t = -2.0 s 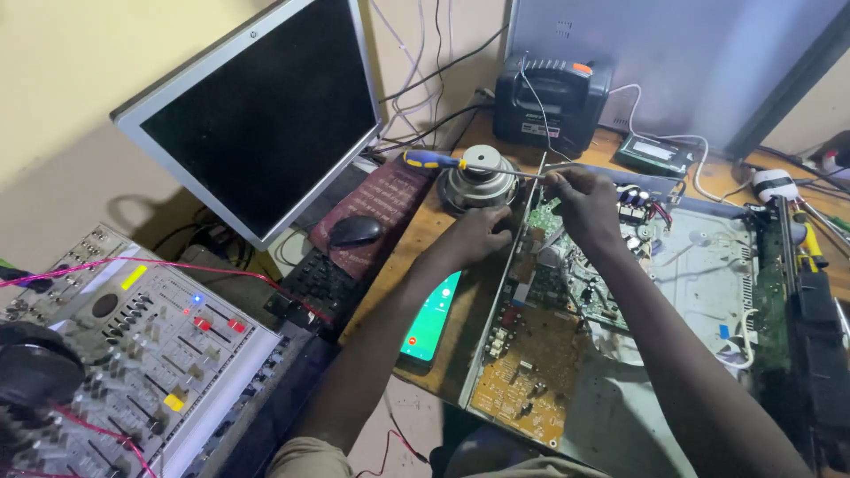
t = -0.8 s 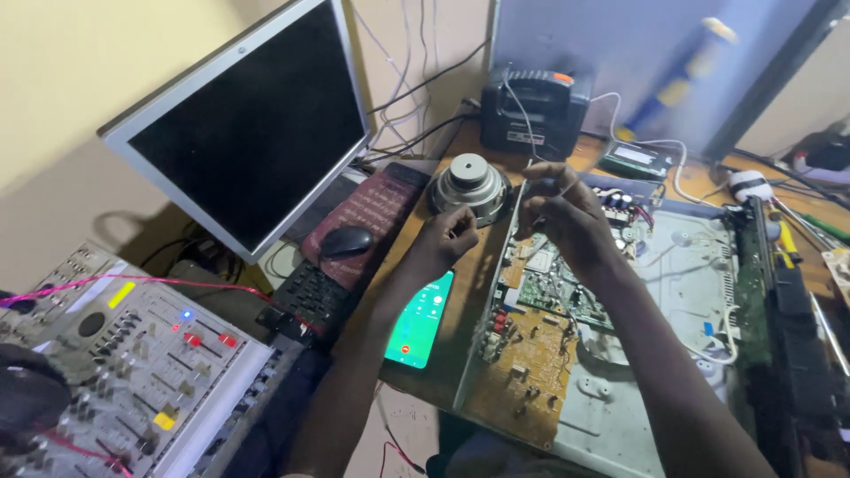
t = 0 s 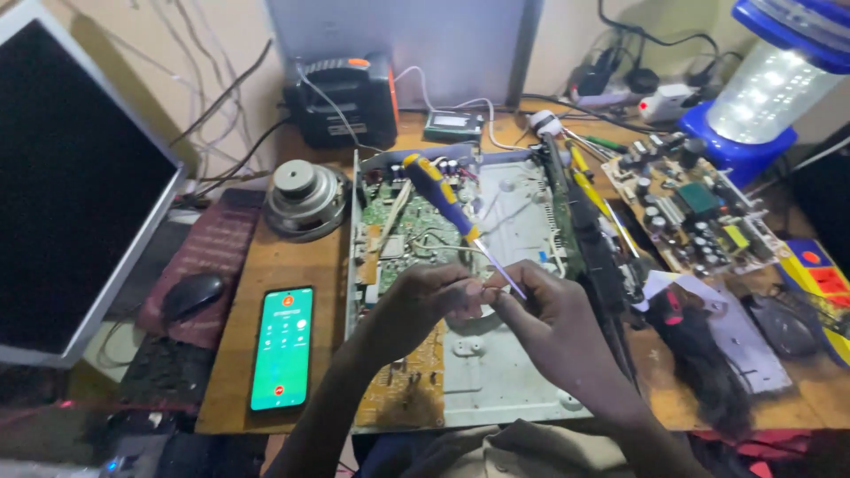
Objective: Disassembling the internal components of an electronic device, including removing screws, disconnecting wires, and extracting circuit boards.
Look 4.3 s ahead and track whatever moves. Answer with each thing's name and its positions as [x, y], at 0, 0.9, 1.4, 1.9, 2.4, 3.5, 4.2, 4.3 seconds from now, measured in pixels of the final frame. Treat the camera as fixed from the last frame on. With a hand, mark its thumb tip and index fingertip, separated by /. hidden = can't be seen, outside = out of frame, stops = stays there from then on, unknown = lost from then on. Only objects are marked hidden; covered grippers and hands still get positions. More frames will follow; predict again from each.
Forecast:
blue and yellow screwdriver: [473, 236] [784, 281] [710, 239] [625, 190] [396, 180] [400, 191] [407, 182] [415, 165]
left hand: [476, 287]/[474, 311] [356, 283]/[355, 264] [359, 280]/[342, 247] [372, 279]/[351, 237] [369, 268]/[358, 237] [352, 279]/[337, 246] [357, 276]/[344, 237] [366, 279]/[350, 234]
right hand: [490, 291]/[486, 300] [778, 340]/[784, 333] unknown

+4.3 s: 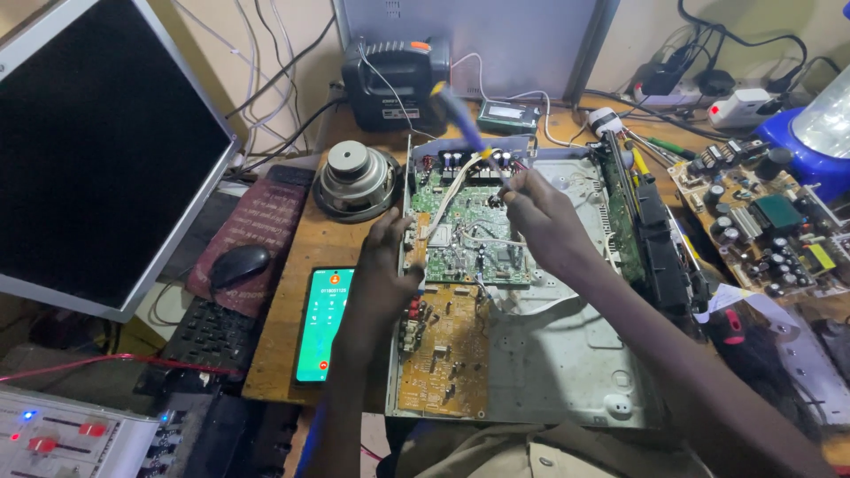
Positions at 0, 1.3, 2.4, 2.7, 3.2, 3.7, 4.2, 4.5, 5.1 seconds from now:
blue and yellow screwdriver: [486, 153] [416, 209] [510, 87] [550, 131] [529, 177] hidden hidden hidden [546, 206]
small brown circuit board: [418, 243] [415, 244] [428, 214] [427, 210] [426, 209] [418, 210] [430, 209] stops
left hand: [424, 264]/[410, 218] [406, 256]/[399, 224] [432, 243]/[422, 203] [429, 244]/[419, 204] [432, 246]/[423, 207] [431, 242]/[422, 208] [434, 220]/[437, 219] [444, 217]/[446, 220] [444, 220]/[439, 204]
right hand: [511, 199]/[499, 200] [441, 229]/[435, 215] [520, 120]/[526, 104] [564, 161]/[570, 146] [540, 196]/[546, 187] [440, 215]/[427, 205] [451, 209]/[442, 214] [456, 211]/[445, 215] [504, 161]/[485, 149]

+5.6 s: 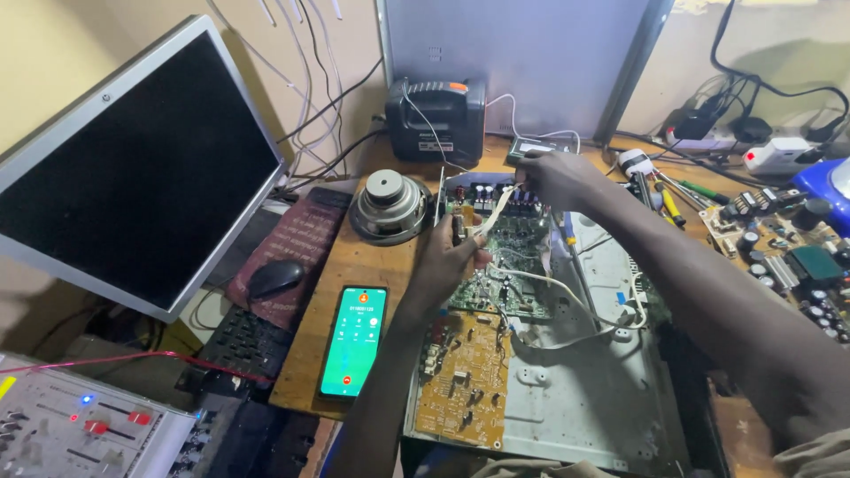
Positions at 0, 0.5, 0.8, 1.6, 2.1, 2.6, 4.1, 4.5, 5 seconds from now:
small brown circuit board: [464, 227] [478, 252] [490, 266] [492, 257] [484, 254] [479, 261] [487, 278] stops
green circuit board: [506, 251] [504, 248] [504, 245] [502, 248] [507, 247] [517, 251] [529, 252] [536, 258] [536, 259]
left hand: [480, 239]/[479, 225] [497, 273]/[485, 258] [505, 289]/[487, 255] [506, 273]/[504, 248] [507, 268]/[502, 239] [506, 276]/[488, 244] [507, 232]/[475, 218] [465, 205]/[479, 196] [480, 205]/[482, 203]
right hand: [523, 188]/[524, 178] [527, 189]/[528, 181] [525, 199]/[521, 187] [525, 205]/[520, 189] [527, 199]/[516, 185] [535, 198]/[530, 186] [552, 191]/[545, 169] [547, 195]/[547, 187] [534, 211]/[538, 178]

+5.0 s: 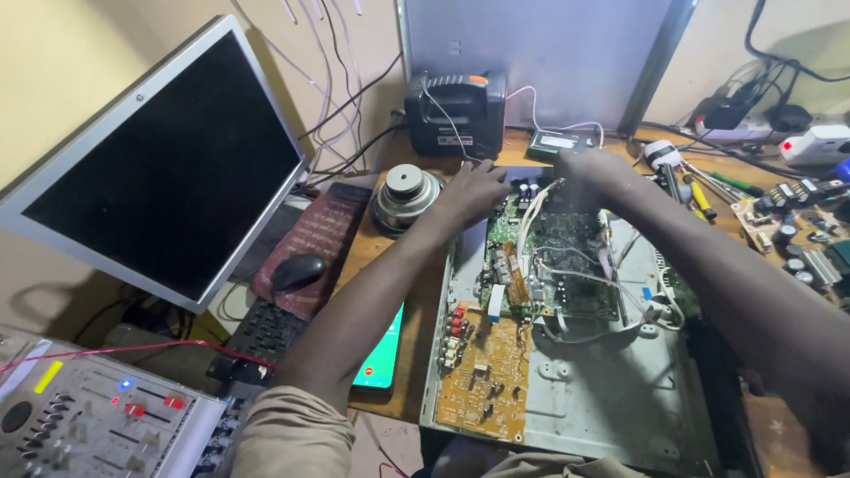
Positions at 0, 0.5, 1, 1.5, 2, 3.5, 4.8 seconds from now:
blue and yellow screwdriver: [597, 230] [597, 230] [609, 220] [614, 179] [466, 150] [364, 197] [366, 184]
green circuit board: [558, 252] [552, 249] [539, 256] stops
open metal device chassis: [568, 305] [567, 303] [568, 302] [570, 304] [586, 309] stops
left hand: [500, 198]/[502, 197] [488, 170]/[489, 170] [461, 204]/[457, 187] [468, 225]/[458, 201] [467, 213]/[460, 203] [422, 182]/[412, 182] [442, 183]/[439, 186]
right hand: [556, 204]/[560, 171] [561, 190]/[552, 172] [609, 243]/[624, 243] [606, 177]/[632, 186] [512, 150]/[507, 144] [444, 221]/[469, 198] [461, 207]/[465, 195]

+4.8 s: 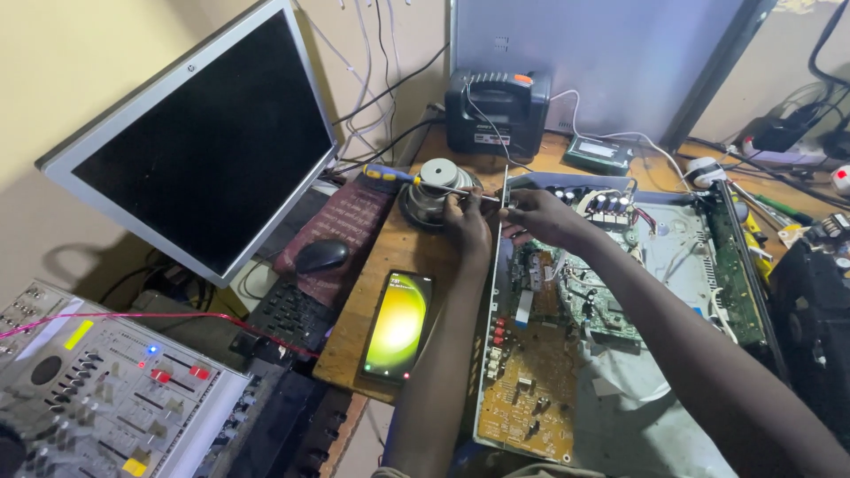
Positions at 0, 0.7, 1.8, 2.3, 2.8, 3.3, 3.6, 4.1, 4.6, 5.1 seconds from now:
blue and yellow screwdriver: [417, 181] [418, 182] [415, 182] [417, 180] [414, 180] [414, 178] [422, 159] [420, 152] [404, 162] [414, 172]
round silver speaker: [438, 190] [438, 190] [438, 190] [438, 190] [438, 190] [440, 187] [446, 174] stops
left hand: [476, 185]/[472, 189] [464, 189]/[460, 188] [469, 183]/[468, 183] [466, 182]/[464, 187] [469, 193]/[476, 197] [446, 205]/[413, 189] [440, 195]/[418, 170] [439, 168]/[414, 154] [391, 152]/[378, 140] [398, 160]/[388, 157]
right hand: [497, 212]/[501, 200] [514, 189]/[512, 184] [491, 211]/[498, 220] [492, 211]/[499, 215] [485, 194]/[475, 187] [481, 191]/[478, 191] [489, 197]/[482, 186] [469, 166]/[473, 181] [473, 178]/[469, 178] [482, 189]/[477, 183]

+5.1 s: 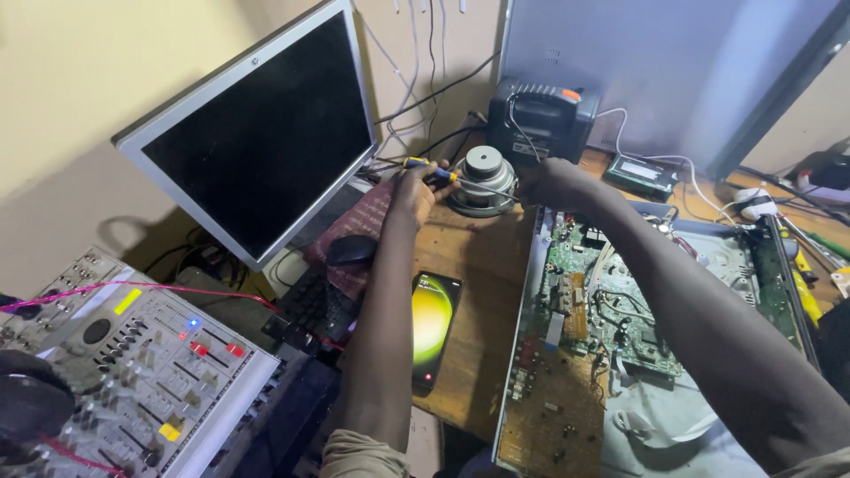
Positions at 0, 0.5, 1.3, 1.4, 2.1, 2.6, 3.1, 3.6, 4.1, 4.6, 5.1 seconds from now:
left hand: [438, 164]/[428, 160] [441, 160]/[418, 165] [442, 175]/[416, 156] [444, 170]/[414, 156] [436, 152]/[417, 154] [433, 157]/[421, 159] [430, 156]/[420, 150] [429, 162]/[423, 157] [437, 146]/[416, 149] [429, 156]/[420, 151] [442, 145]/[430, 151]
right hand: [519, 199]/[515, 193] [518, 195]/[514, 192] [522, 198]/[523, 198] [515, 193]/[517, 195] [515, 201]/[519, 200] [517, 206]/[515, 201] [544, 182]/[533, 171] [544, 191]/[529, 181] [546, 191]/[531, 179] [545, 199]/[531, 185] [543, 200]/[532, 185]

